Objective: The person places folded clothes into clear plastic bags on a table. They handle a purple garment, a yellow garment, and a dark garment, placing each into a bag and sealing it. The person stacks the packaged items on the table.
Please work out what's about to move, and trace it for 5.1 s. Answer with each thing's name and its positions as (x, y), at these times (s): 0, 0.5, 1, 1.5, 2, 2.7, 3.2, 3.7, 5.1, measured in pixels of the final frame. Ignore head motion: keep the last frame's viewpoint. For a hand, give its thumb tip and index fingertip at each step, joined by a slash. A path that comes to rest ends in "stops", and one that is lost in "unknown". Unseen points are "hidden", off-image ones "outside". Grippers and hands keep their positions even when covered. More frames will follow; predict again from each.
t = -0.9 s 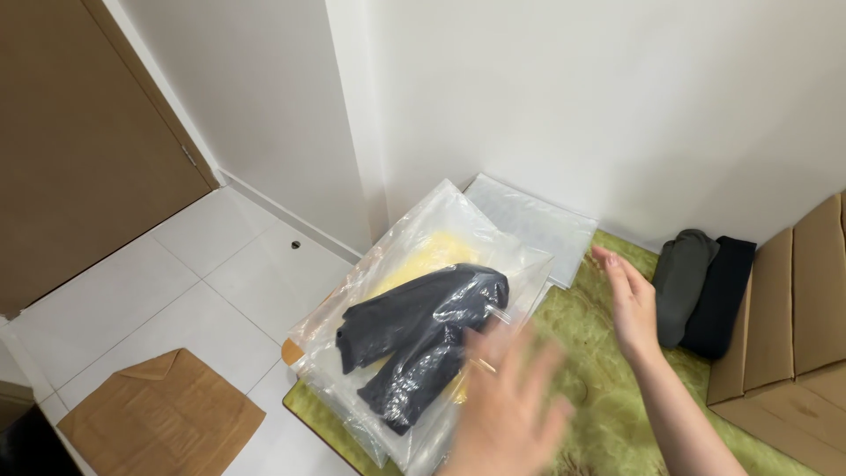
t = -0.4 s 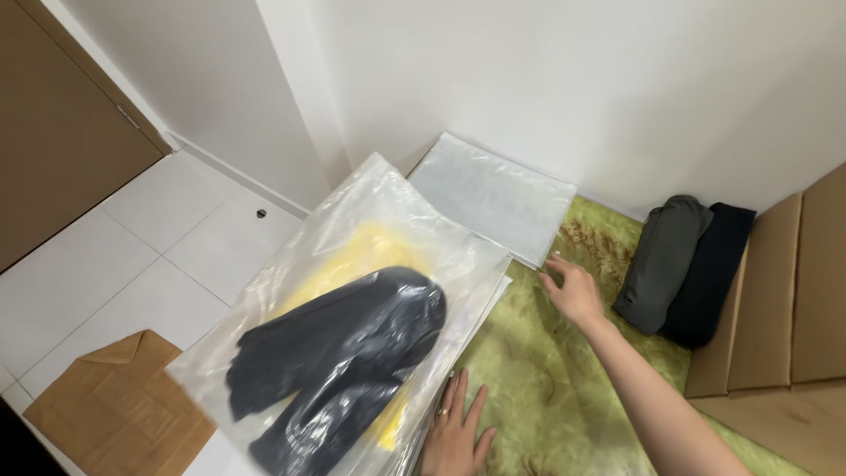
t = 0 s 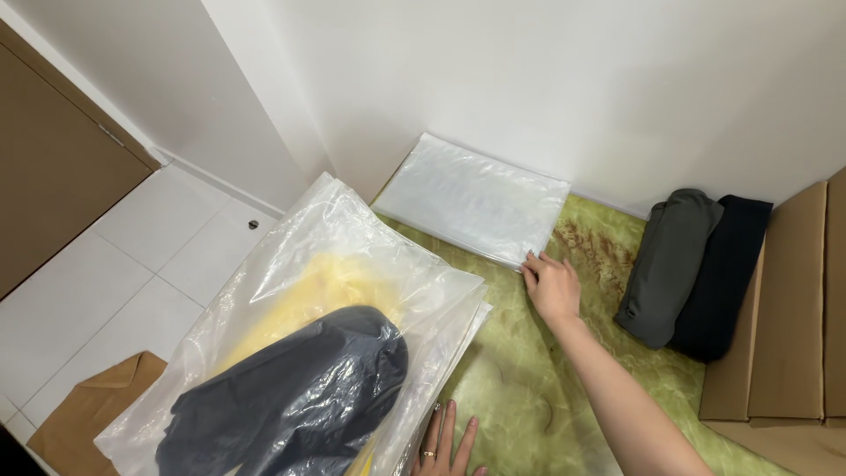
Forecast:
stack of clear plastic bags: (473, 200) (525, 317) outside outside outside outside stops
clear plastic bag: hidden hidden hidden hidden hidden outside (518, 467) (509, 470) (509, 470)
left hand: (489, 464)/(475, 416) (496, 458)/(475, 423) outside outside outside outside outside outside outside
right hand: (523, 269)/(522, 264) (538, 408)/(531, 383) outside outside outside outside outside outside outside

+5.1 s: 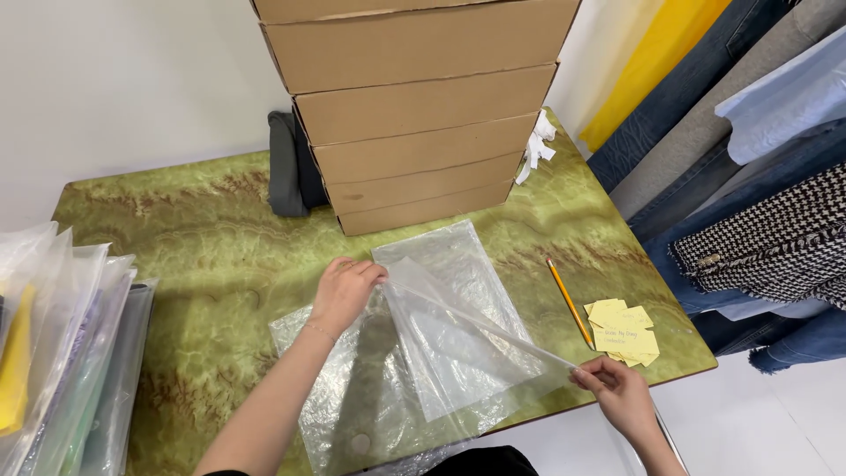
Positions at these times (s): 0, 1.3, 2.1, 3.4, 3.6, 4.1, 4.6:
clear plastic bag: (456, 364) (458, 343) (363, 316) stops
rolled dark grey garment: (283, 164) (283, 164) (283, 164) (302, 285) (351, 295) (541, 320) (589, 348)
left hand: (382, 279)/(384, 278) (475, 343)/(477, 348) (314, 349)/(278, 312) (251, 243)/(274, 253) (321, 252)/(324, 258) (494, 291)/(481, 312) (459, 316)/(459, 303)
right hand: (578, 372)/(579, 377) (489, 373)/(489, 357) (352, 240)/(356, 224) (327, 316)/(346, 310) (371, 351)/(388, 321) (554, 308)/(539, 312) (605, 339)/(576, 346)

